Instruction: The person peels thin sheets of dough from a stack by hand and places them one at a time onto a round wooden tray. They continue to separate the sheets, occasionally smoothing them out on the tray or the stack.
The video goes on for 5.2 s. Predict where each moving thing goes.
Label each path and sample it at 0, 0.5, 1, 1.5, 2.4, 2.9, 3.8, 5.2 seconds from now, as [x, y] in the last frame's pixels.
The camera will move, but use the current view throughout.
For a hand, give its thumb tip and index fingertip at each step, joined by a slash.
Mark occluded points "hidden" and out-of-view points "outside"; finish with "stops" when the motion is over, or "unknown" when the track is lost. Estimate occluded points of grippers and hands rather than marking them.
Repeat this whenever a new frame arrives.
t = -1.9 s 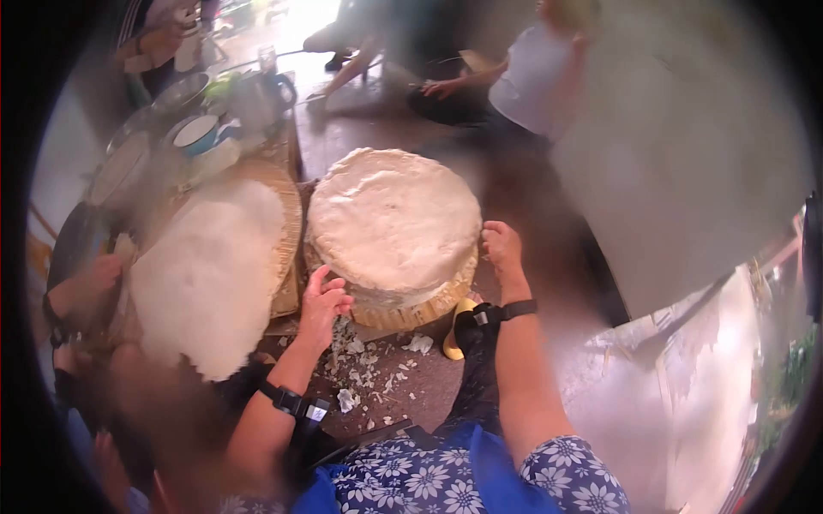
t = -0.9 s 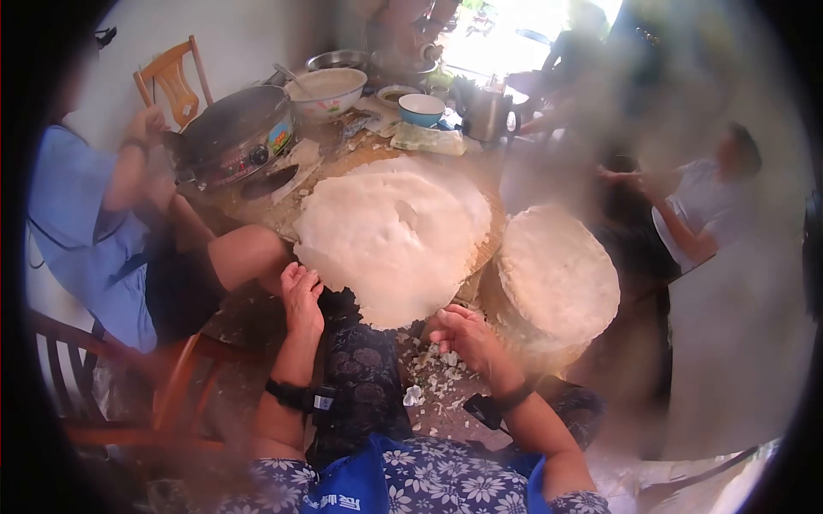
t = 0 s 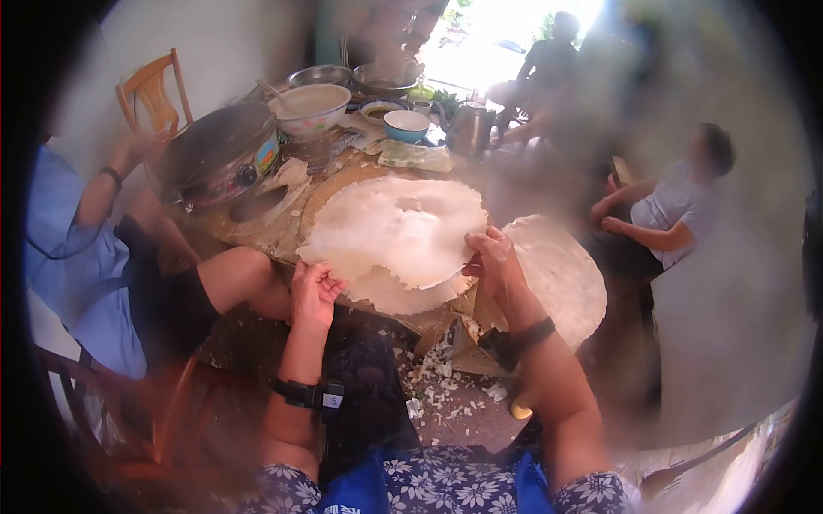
torn thin dough sheet: [392, 231] [399, 230] [404, 231] [406, 233] [417, 240] stops
left hand: [326, 263]/[320, 253] [349, 270]/[344, 266] [349, 274]/[343, 268] [349, 275]/[342, 269] [424, 275]/[417, 252] [420, 271]/[412, 253] [509, 309]/[497, 291] [532, 287]/[527, 279]
right hand: [470, 237]/[467, 234] [479, 248]/[476, 247] [487, 251]/[489, 245] [556, 285]/[554, 279] [602, 301]/[598, 297] [606, 306]/[603, 301] [602, 318]/[602, 316] [611, 308]/[608, 308]

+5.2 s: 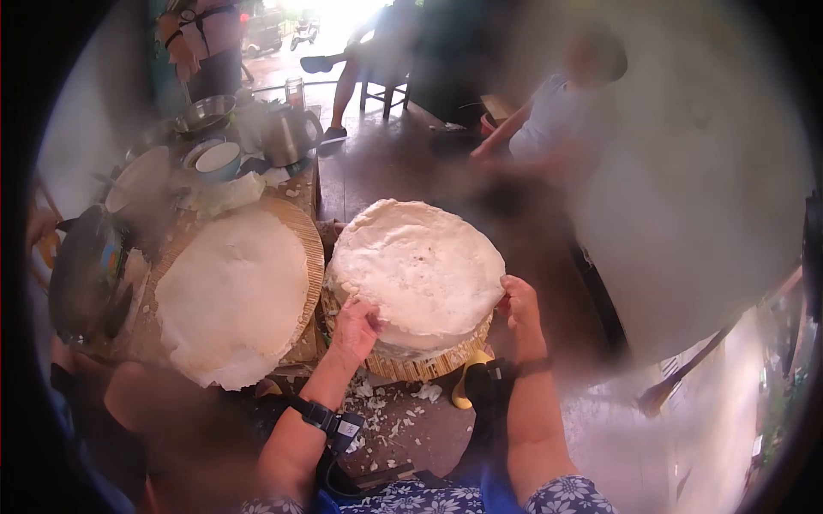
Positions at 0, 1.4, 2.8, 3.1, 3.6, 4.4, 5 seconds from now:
round speckled dough sheet: [418, 267] [223, 291] [232, 298] [230, 299] [236, 302] stops
left hand: [374, 301]/[367, 293] [174, 353]/[164, 331] [183, 357]/[169, 344] [170, 349]/[137, 327] [279, 301]/[267, 275] [202, 253]/[172, 224] [361, 332]/[342, 311]
right hand: [503, 277]/[499, 277] [304, 277]/[305, 272] [459, 281]/[455, 274] [465, 282]/[460, 276] [498, 276]/[494, 270] [493, 279]/[489, 277] [502, 289]/[498, 286]

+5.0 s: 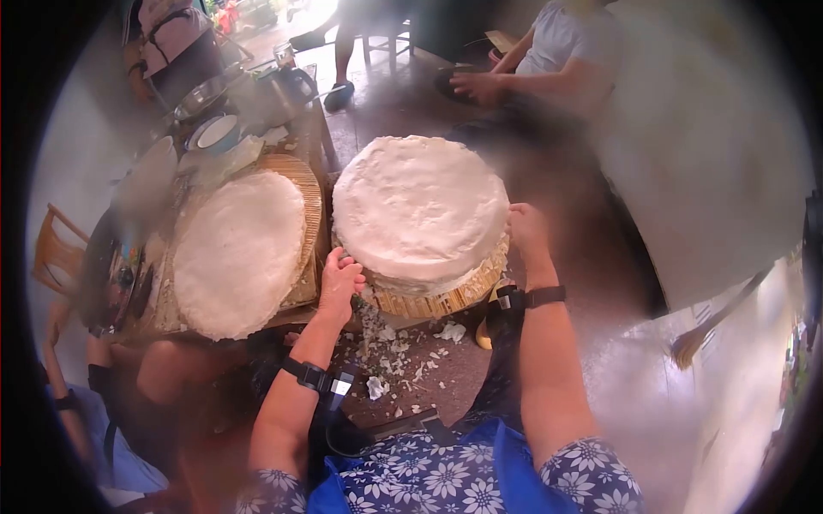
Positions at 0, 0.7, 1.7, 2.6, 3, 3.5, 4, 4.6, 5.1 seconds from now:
round white wrinkled dough sheet: [420, 207] [413, 206] [409, 196] [225, 259] [229, 260] [238, 257] stops
left hand: [359, 267]/[343, 249] [348, 258]/[342, 243] [360, 231]/[357, 218] [187, 323]/[189, 320] [193, 325]/[195, 329] [197, 324]/[199, 324] [194, 324]/[196, 323] [199, 321]/[201, 322] [203, 322]/[198, 320]
right hand: [511, 214]/[507, 211] [508, 207]/[507, 205] [493, 199]/[491, 186] [270, 207]/[264, 197] [291, 191]/[291, 178] [407, 212]/[405, 206] [430, 219]/[426, 216] [437, 221]/[433, 218] [443, 221]/[438, 217]

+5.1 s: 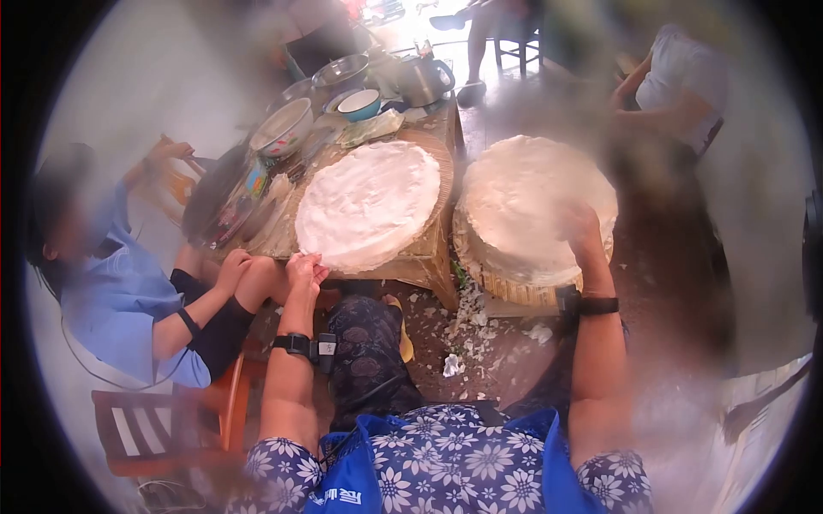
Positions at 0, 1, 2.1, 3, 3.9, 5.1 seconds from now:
round cream dough sheet: [539, 206] [539, 206] [537, 200] [548, 173] [382, 179] [368, 196]
left hand: [318, 253]/[313, 251] [373, 239]/[373, 223] [474, 234]/[473, 226] [481, 217]/[483, 205] [334, 237]/[343, 220] [341, 236]/[349, 234]
right hand: [559, 208]/[555, 204] [616, 225]/[616, 222] [597, 211]/[597, 210] [619, 193]/[620, 192] [452, 98]/[448, 91] [538, 194]/[532, 189]

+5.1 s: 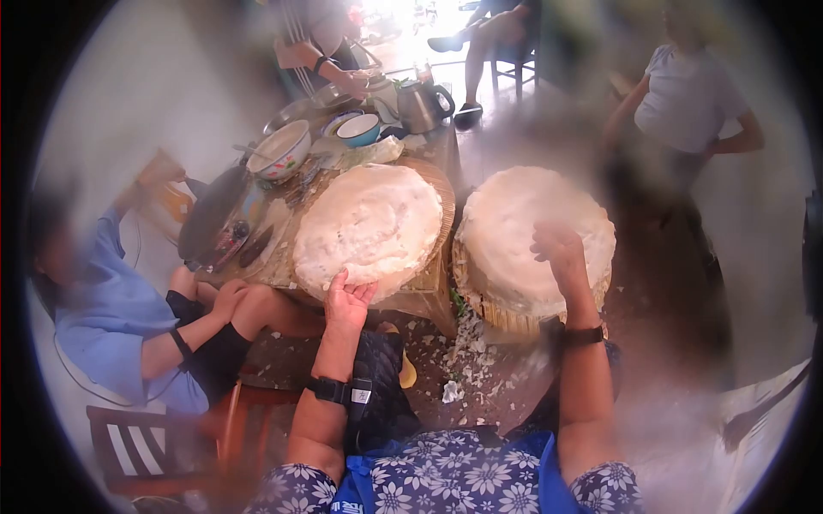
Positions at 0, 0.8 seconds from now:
left hand: [343, 271]/[350, 268] [348, 281]/[358, 284]

